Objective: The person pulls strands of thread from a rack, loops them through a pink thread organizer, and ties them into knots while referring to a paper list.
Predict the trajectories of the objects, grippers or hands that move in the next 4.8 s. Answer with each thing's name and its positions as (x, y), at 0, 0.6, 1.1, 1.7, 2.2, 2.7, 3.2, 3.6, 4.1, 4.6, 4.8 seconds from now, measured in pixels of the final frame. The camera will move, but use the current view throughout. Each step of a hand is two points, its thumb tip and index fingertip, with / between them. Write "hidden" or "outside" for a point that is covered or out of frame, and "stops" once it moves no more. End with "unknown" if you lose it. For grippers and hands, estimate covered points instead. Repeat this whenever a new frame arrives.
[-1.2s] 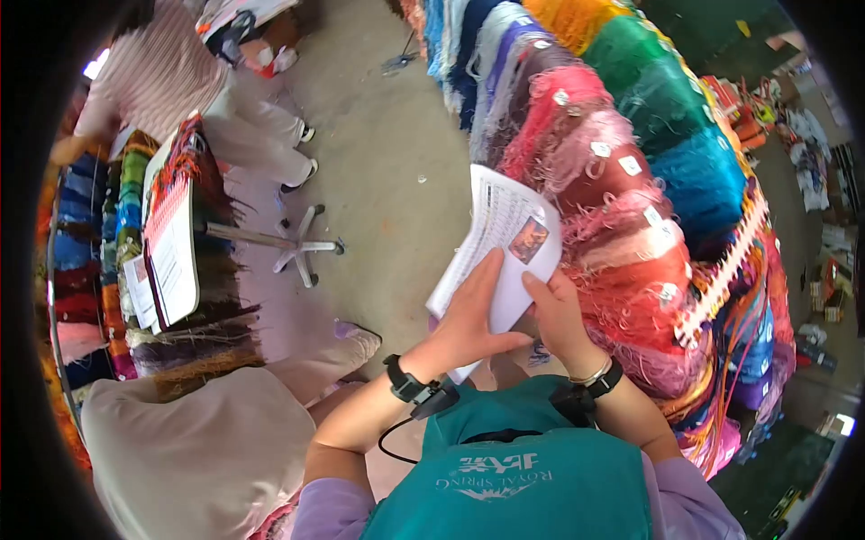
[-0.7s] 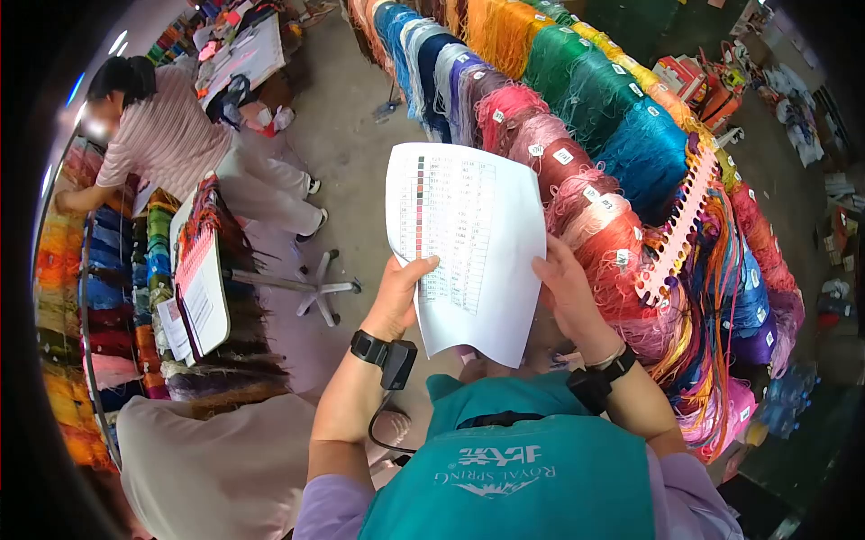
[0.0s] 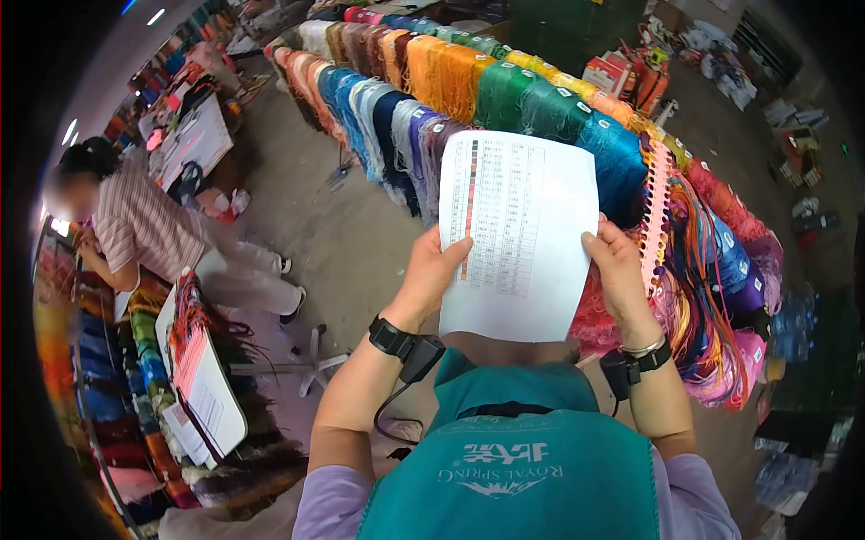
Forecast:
printed paper list: (518, 235) (541, 187) (568, 170) (568, 156) (548, 139) (547, 139) (547, 140) stops
pink thread organizer with threads: (655, 216) (655, 217) (661, 210) (737, 188) (657, 160) (627, 176) stops
left hand: (470, 240)/(475, 225) (506, 187)/(513, 176) (532, 162)/(536, 156) (533, 148)/(539, 145) (517, 129)/(526, 131) stops
right hand: (589, 234)/(578, 223) (675, 235)/(675, 231) (667, 222)/(668, 223) (743, 207)/(740, 194) (667, 176)/(666, 171) (631, 190)/(632, 195) stops

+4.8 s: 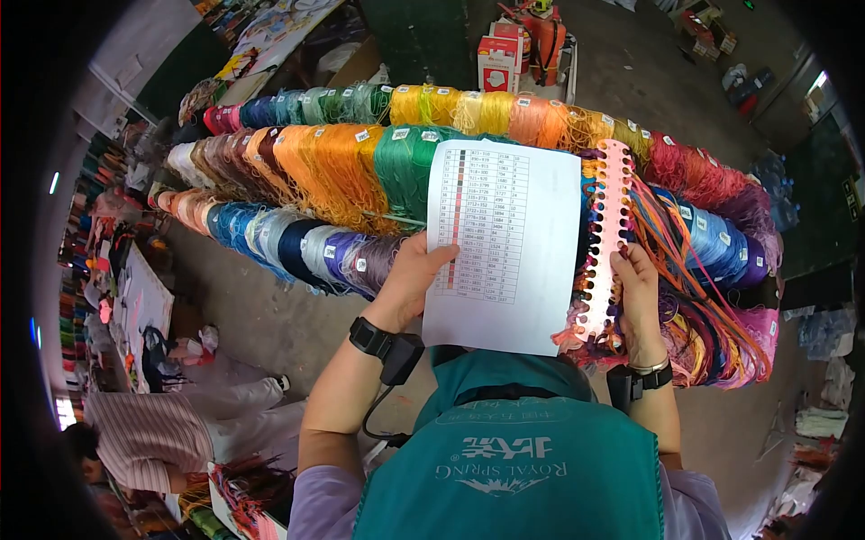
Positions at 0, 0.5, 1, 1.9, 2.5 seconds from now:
printed paper list: (503, 246) (502, 246) (503, 247) (483, 242) (476, 241)
pink thread organizer with threads: (608, 238) hidden hidden (563, 235) (564, 236)
left hand: (457, 247)/(466, 238) (457, 248)/(466, 238) (459, 248)/(467, 240) (454, 239)/(467, 226) (368, 236)/(377, 219)

